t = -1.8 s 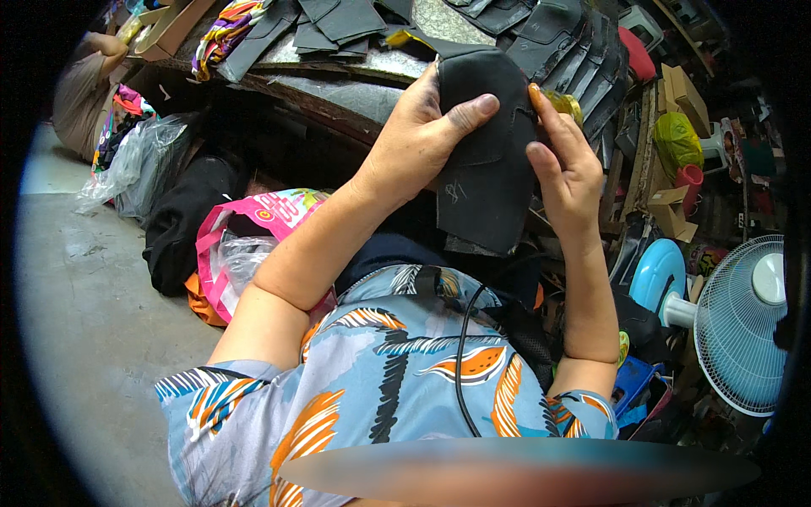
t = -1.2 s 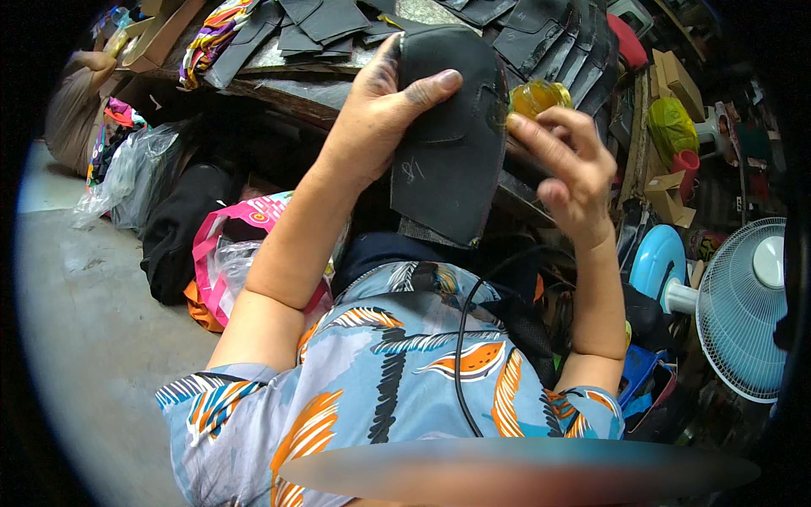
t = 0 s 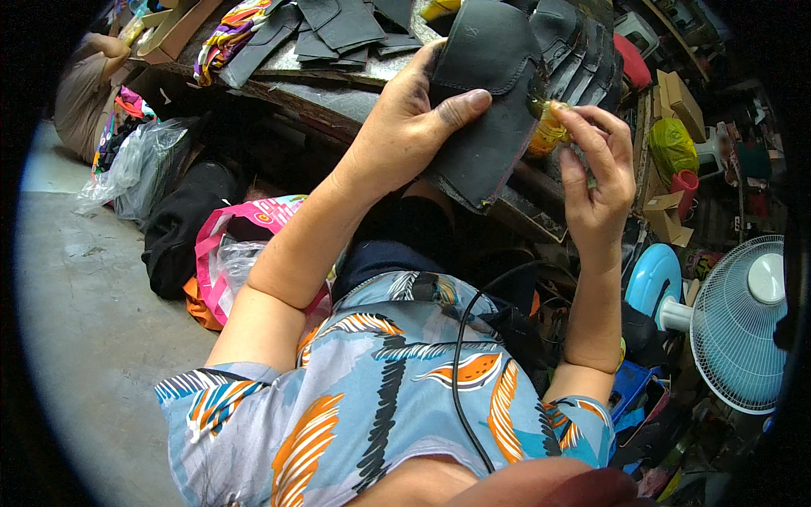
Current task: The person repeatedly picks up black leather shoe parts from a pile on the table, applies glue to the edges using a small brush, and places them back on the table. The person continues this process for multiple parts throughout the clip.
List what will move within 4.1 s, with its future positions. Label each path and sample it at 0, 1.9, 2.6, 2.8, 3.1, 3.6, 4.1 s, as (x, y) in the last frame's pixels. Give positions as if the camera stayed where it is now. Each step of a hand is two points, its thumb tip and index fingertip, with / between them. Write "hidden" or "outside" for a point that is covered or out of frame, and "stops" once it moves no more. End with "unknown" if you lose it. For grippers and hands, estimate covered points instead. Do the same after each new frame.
black leather shoe upper: (485, 101) (499, 63) (483, 60) (492, 68) (507, 72) (504, 67) (509, 30)
left hand: (497, 99)/(485, 52) (489, 31)/outside (475, 25)/outside (484, 31)/(476, 0) (498, 40)/(489, 4) (492, 37)/(484, 6) (506, 33)/outside
right hand: (557, 142)/(555, 97) (531, 167)/(524, 140) (556, 175)/(561, 142) (569, 177)/(563, 152) (542, 165)/(535, 115) (540, 162)/(538, 135) (588, 151)/(604, 122)

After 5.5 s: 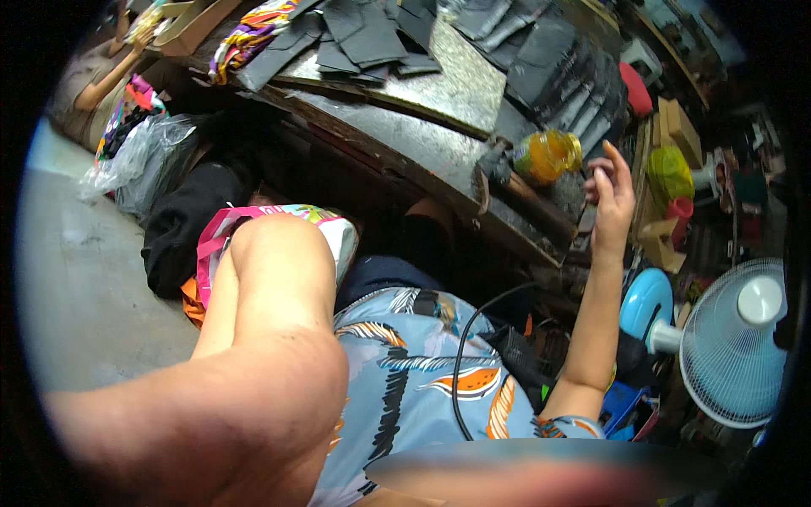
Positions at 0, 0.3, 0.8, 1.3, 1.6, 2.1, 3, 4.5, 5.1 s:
black leather shoe upper: (364, 32) (364, 32) (364, 32) (374, 21) (381, 40) (504, 142) (483, 193) (469, 198) (490, 175)
right hand: (597, 171)/(603, 146) (591, 164)/(572, 145) (598, 176)/(582, 161) (593, 188)/(595, 149) (588, 181)/(626, 131) (545, 173)/(608, 126) (561, 147)/(562, 113) (528, 219)/(503, 201) (526, 217)/(533, 180)

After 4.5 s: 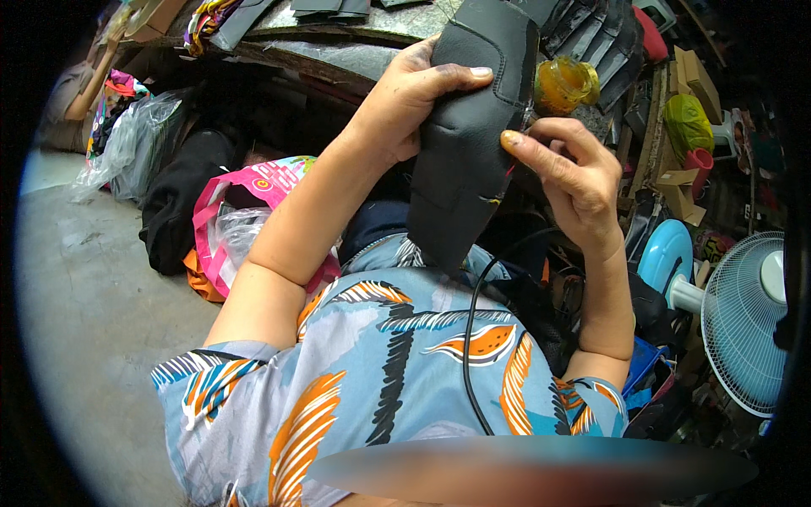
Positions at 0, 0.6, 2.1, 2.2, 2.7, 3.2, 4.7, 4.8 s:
black leather shoe upper: (469, 127) (492, 100) (503, 109) (499, 108) (492, 101) (482, 63) (508, 46) (502, 51)
left hand: (490, 74)/(489, 49) (485, 42)/(495, 32) (484, 104)/(488, 29) (485, 99)/(486, 26) (489, 78)/(487, 15) (481, 98)/(462, 1) (503, 26)/outside (497, 40)/(496, 1)
right hand: (542, 153)/(511, 130) (539, 150)/(546, 107) (574, 105)/(578, 47) (576, 110)/(584, 51) (572, 109)/(557, 72) (608, 94)/(586, 71) (541, 212)/(519, 167) (586, 207)/(563, 156)

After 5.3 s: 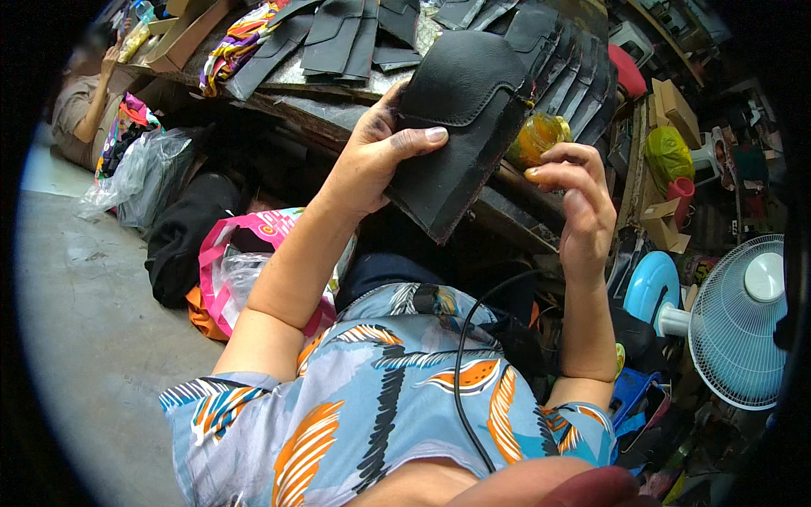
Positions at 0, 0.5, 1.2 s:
black leather shoe upper: (459, 131) (460, 136) outside
left hand: (445, 137)/(446, 88) (446, 146)/(445, 95) outside
right hand: (568, 193)/(531, 155) (566, 198)/(513, 119) (598, 152)/(574, 135)

